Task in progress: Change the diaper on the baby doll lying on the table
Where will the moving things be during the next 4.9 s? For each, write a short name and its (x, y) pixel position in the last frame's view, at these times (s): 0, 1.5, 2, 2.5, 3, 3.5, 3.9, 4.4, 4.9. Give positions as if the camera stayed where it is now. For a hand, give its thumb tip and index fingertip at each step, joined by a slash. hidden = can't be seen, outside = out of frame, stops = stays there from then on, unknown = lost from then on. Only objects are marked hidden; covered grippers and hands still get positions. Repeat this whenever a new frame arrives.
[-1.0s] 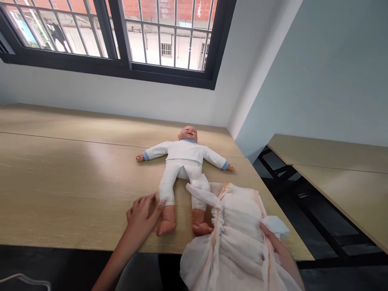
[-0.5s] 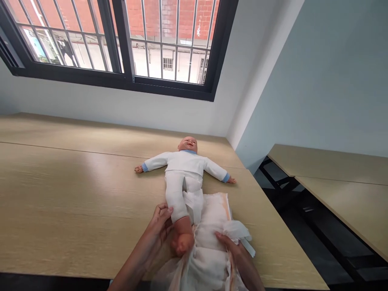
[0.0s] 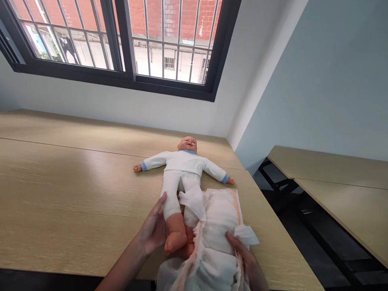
baby doll in white outfit: (184, 175) (185, 158) (187, 167) (185, 171) (187, 173) (187, 173) (187, 172) stops
white disposable diaper: (215, 245) hidden hidden (203, 203) (186, 199) (186, 199) (184, 201) (180, 203) (166, 189)
left hand: (171, 194)/(184, 197) (185, 141)/(192, 150) (186, 178)/(197, 187) (175, 199)/(183, 207) (175, 199)/(188, 205) (159, 203)/(159, 196) (160, 197)/(165, 199) (157, 196)/(160, 196) (158, 196)/(157, 182)

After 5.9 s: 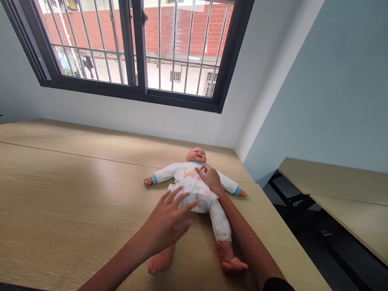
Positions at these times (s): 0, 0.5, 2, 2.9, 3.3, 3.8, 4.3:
left hand: (191, 223)/(200, 207) (216, 201)/(220, 195) (199, 214)/(214, 201) (200, 213)/(216, 201) (201, 215)/(217, 199) (211, 199)/(209, 189) (208, 196)/(205, 183)
right hand: (197, 168)/(200, 173) (230, 176)/(228, 181) (221, 190)/(220, 185) (212, 195)/(209, 190) (223, 195)/(221, 187) (223, 188)/(224, 184) (208, 182)/(213, 173)

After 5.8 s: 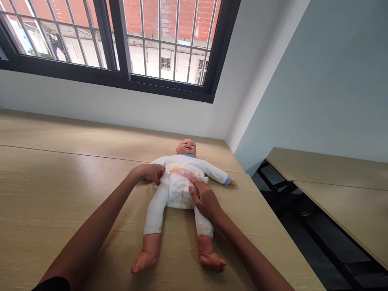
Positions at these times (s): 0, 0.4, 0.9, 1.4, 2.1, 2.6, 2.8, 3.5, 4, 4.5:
left hand: (157, 185)/(160, 178) (166, 179)/(162, 180) unknown
right hand: (190, 189)/(186, 177) (190, 189)/(186, 178) (191, 188)/(187, 179) (194, 186)/(189, 179) (169, 175)/(171, 170) (170, 171)/(170, 173) (169, 170)/(171, 173) (173, 168)/(174, 171) (166, 175)/(160, 174) (167, 174)/(165, 174)

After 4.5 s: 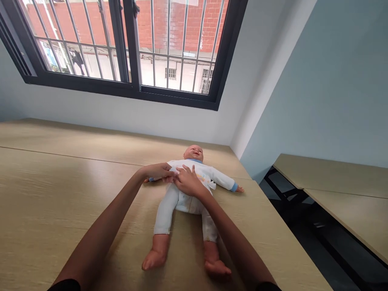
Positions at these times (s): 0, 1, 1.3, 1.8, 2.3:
left hand: (180, 178)/(169, 183) (183, 171)/(175, 176) (189, 178)/(181, 180) (187, 180)/(187, 181) (189, 182)/(188, 184)
right hand: (175, 179)/(173, 178) (187, 183)/(185, 174) (182, 187)/(184, 179) (199, 180)/(196, 170) (200, 187)/(202, 185)

